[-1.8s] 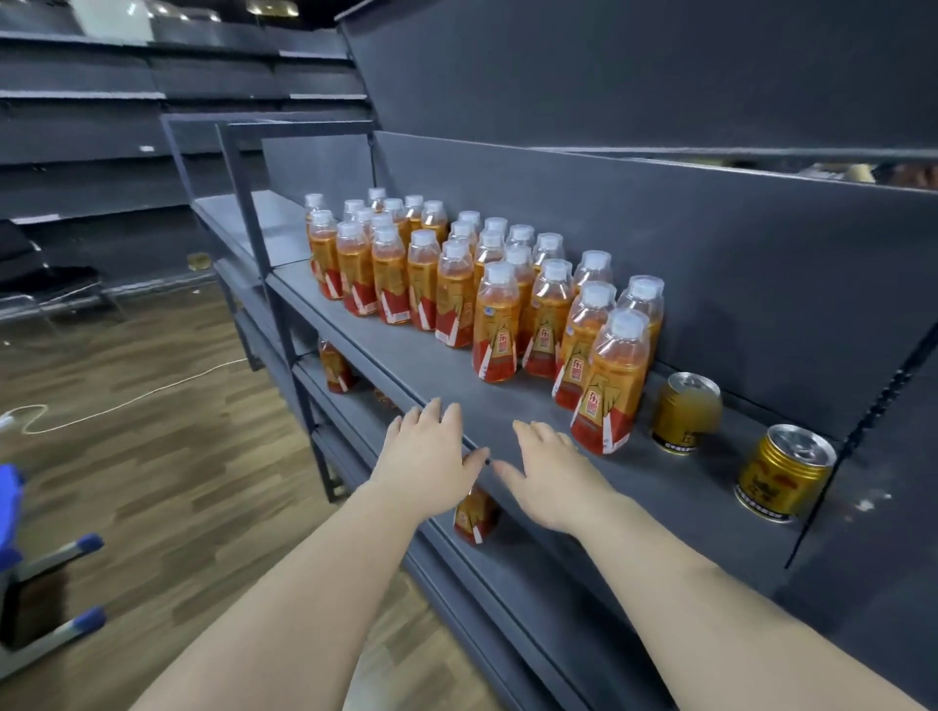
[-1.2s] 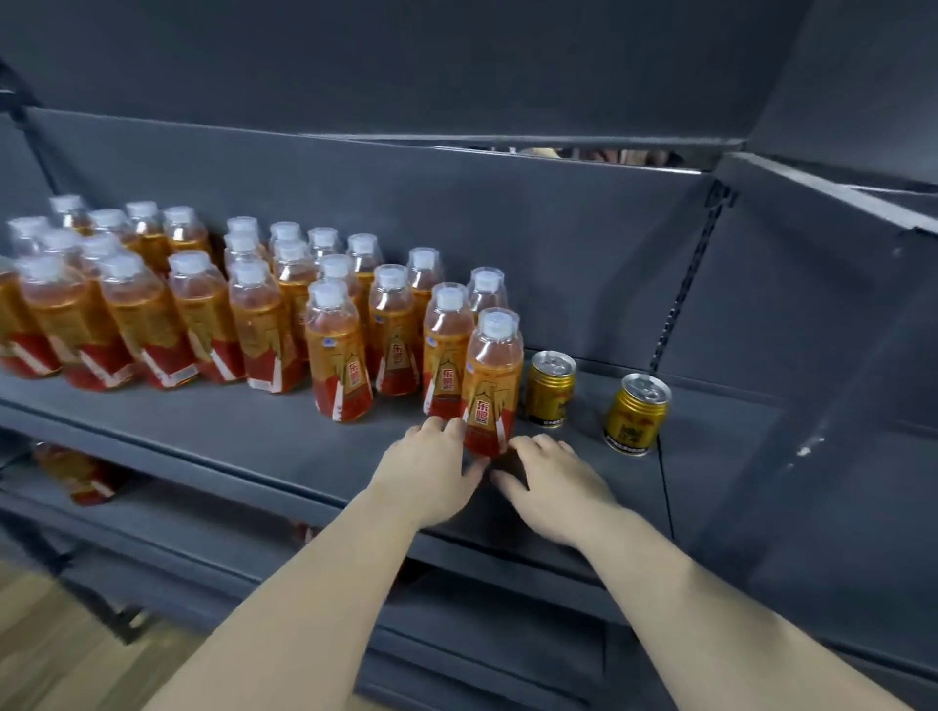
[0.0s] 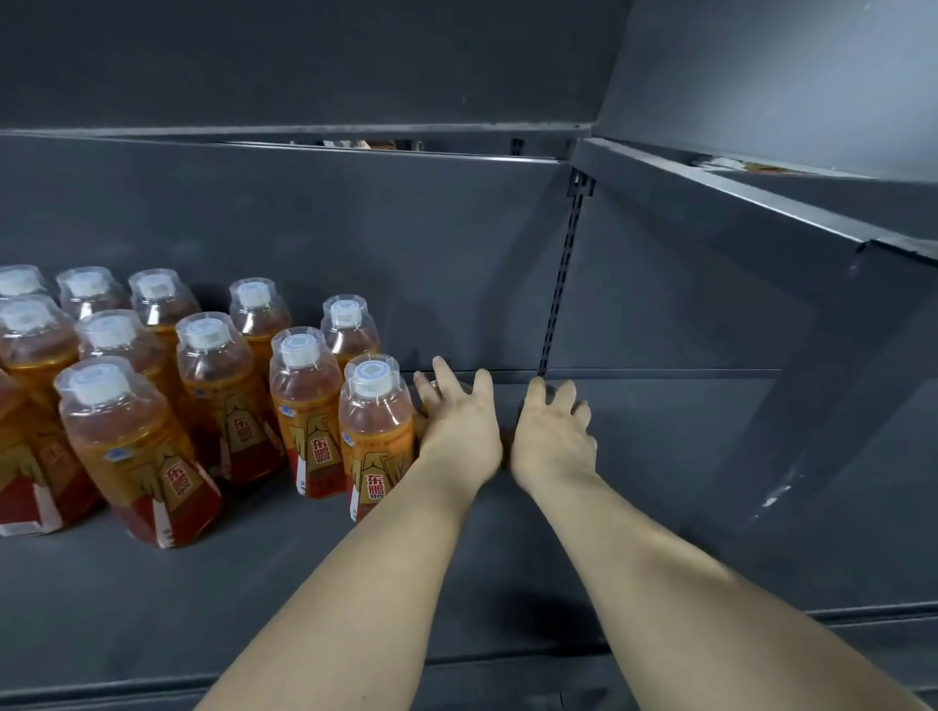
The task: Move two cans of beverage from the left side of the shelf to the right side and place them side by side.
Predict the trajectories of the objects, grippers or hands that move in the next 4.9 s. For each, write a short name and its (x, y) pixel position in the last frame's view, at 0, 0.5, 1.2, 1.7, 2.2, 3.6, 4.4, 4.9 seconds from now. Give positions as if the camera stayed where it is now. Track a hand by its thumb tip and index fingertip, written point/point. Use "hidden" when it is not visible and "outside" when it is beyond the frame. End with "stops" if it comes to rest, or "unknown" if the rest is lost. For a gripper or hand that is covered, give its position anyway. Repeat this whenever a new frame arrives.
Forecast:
gold beverage can: hidden (531, 419) (532, 504) (523, 610) outside outside outside outside
left hand: (470, 428)/(477, 370) (468, 434)/(478, 396) (480, 512)/(489, 450) (468, 606)/(460, 527) outside/(577, 691) outside outside outside
right hand: (531, 449)/(544, 378) (541, 447)/(545, 389) (547, 528)/(545, 444) (513, 597)/(517, 510) outside/(621, 647) outside outside outside

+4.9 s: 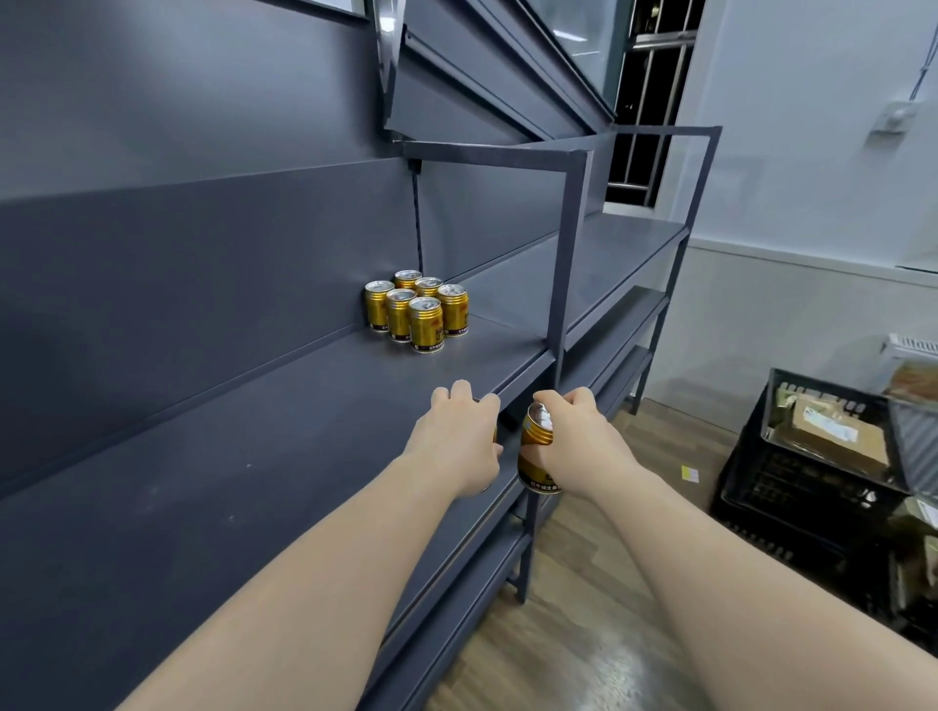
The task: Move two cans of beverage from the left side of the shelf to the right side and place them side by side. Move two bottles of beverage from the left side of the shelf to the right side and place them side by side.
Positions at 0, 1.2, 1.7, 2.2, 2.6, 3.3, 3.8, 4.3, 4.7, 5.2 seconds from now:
gold beverage can: (539, 447) (505, 323) (497, 313) (489, 313) (489, 314) (486, 311) (486, 312) (488, 310) (490, 311) (496, 300)
left hand: (502, 441)/(493, 396) (482, 329)/(473, 306) (478, 329)/(464, 311) (472, 332)/(455, 309) (474, 331)/(441, 306) (473, 328)/(440, 306) (471, 330)/(442, 310) (473, 323)/(443, 309) (473, 325)/(444, 308) (423, 343)/(384, 335)
right hand: (531, 442)/(537, 387) (495, 328)/(489, 297) (482, 324)/(474, 298) (474, 328)/(467, 295) (472, 327)/(470, 293) (470, 324)/(465, 292) (471, 326)/(466, 295) (467, 308)/(463, 288) (466, 309)/(465, 290) (407, 309)/(390, 292)

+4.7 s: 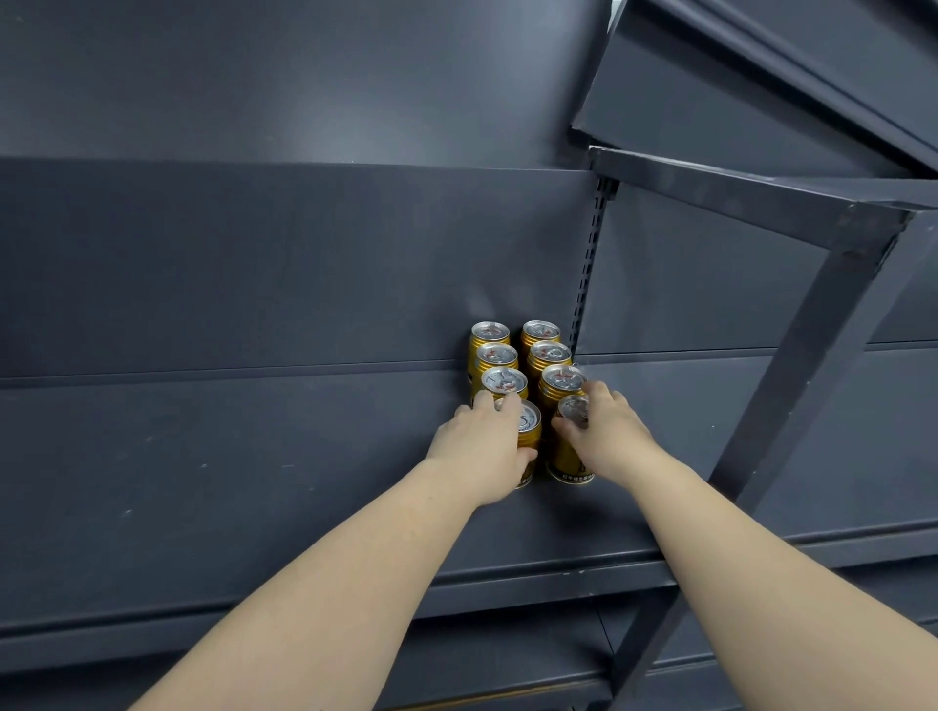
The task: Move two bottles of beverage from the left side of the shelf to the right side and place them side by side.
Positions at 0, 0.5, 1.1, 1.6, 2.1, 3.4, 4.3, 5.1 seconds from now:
gold beverage can: (525, 438) (508, 453) hidden hidden hidden hidden hidden hidden
left hand: (534, 447)/(514, 399) (421, 439)/(390, 402) outside outside unknown
right hand: (552, 415)/(582, 384) (414, 384)/(425, 350) outside/(6, 454) outside unknown

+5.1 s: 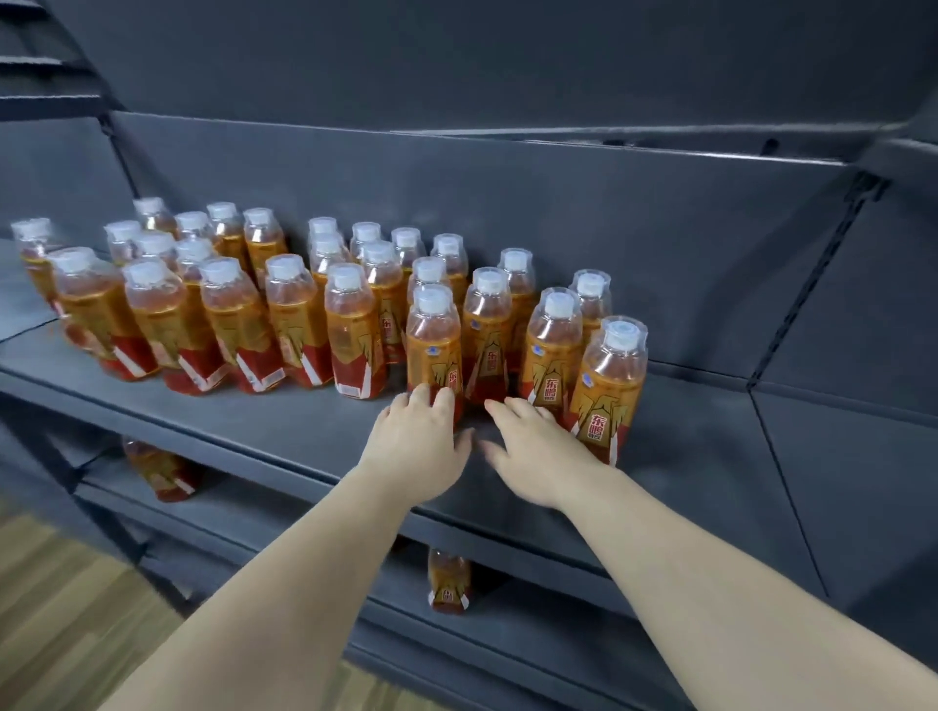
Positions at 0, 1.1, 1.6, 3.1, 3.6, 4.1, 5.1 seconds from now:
orange drink bottle with clear cap: (551, 356) (552, 358) (551, 369) outside outside outside outside
orange drink bottle with clear cap: (607, 390) (606, 393) (611, 399) outside outside outside outside
left hand: (471, 422)/(452, 399) (566, 389)/(520, 334) (571, 395)/(531, 354) outside/(847, 681) outside outside outside
right hand: (480, 437)/(486, 395) (567, 406)/(629, 382) (574, 409)/(629, 391) outside outside outside outside

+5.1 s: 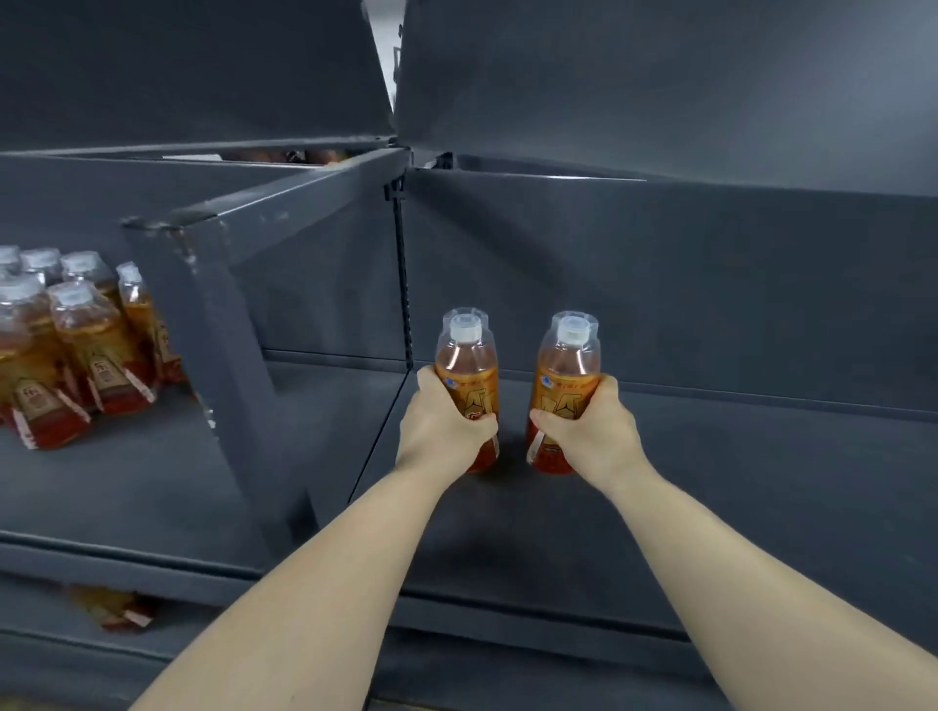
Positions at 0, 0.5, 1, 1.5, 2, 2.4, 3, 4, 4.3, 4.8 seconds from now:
orange drink bottle with clear cap: (467, 390) (457, 363) (454, 342) (449, 341) (445, 338) (445, 336) (442, 338) (444, 347) stops
orange drink bottle with clear cap: (564, 391) (538, 362) (512, 342) (506, 342) stops
left hand: (495, 412)/(450, 375) (475, 381)/(446, 356) (469, 359)/(438, 328) (470, 358)/(438, 333) (460, 356)/(430, 326) (459, 356)/(432, 328) (461, 362)/(425, 331) (503, 501)/(471, 447) (485, 558)/(451, 498) (355, 654)/(332, 615)
right hand: (533, 408)/(576, 385) (512, 377)/(549, 357) (488, 355)/(523, 336) (482, 362)/(519, 341) (481, 359)/(516, 340) (480, 357)/(516, 340) (476, 362)/(521, 340) (525, 492)/(542, 446) (503, 543)/(520, 489) (372, 637)/(408, 560)

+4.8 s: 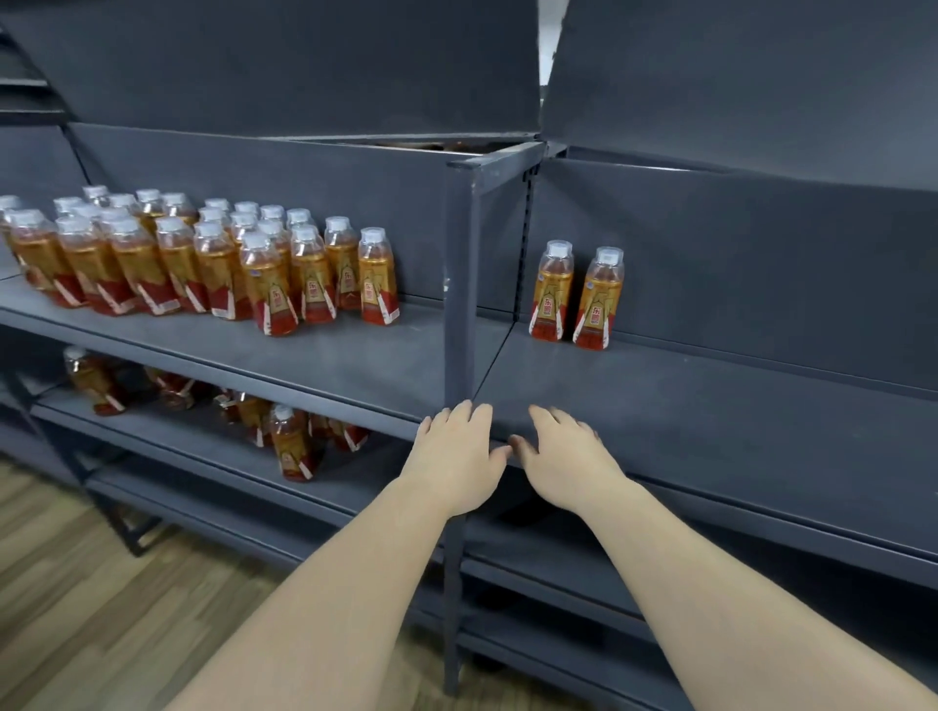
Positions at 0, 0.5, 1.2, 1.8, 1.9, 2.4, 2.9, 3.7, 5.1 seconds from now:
orange drink bottle with clear cap: (268, 284) (268, 284) (268, 284) (268, 284) (268, 284) (268, 284) (274, 288) (268, 285) (261, 369)
orange drink bottle with clear cap: (312, 276) (312, 276) (312, 276) (312, 276) (312, 276) (312, 276) (313, 274) (314, 279) (316, 358)
left hand: (503, 442)/(485, 426) (306, 452)/(295, 428) (215, 384)/(199, 366) (265, 331)/(249, 311) (267, 326)/(253, 305) (273, 301)/(246, 278) (282, 294)/(256, 270) (277, 287)/(251, 269) (264, 383)/(242, 342)
right hand: (515, 433)/(533, 407) (347, 441)/(379, 408) (262, 372)/(289, 349) (297, 326)/(321, 306) (298, 321)/(322, 301) (295, 301)/(328, 277) (292, 285)/(328, 271) (291, 286)/(328, 274) (285, 369)/(334, 352)

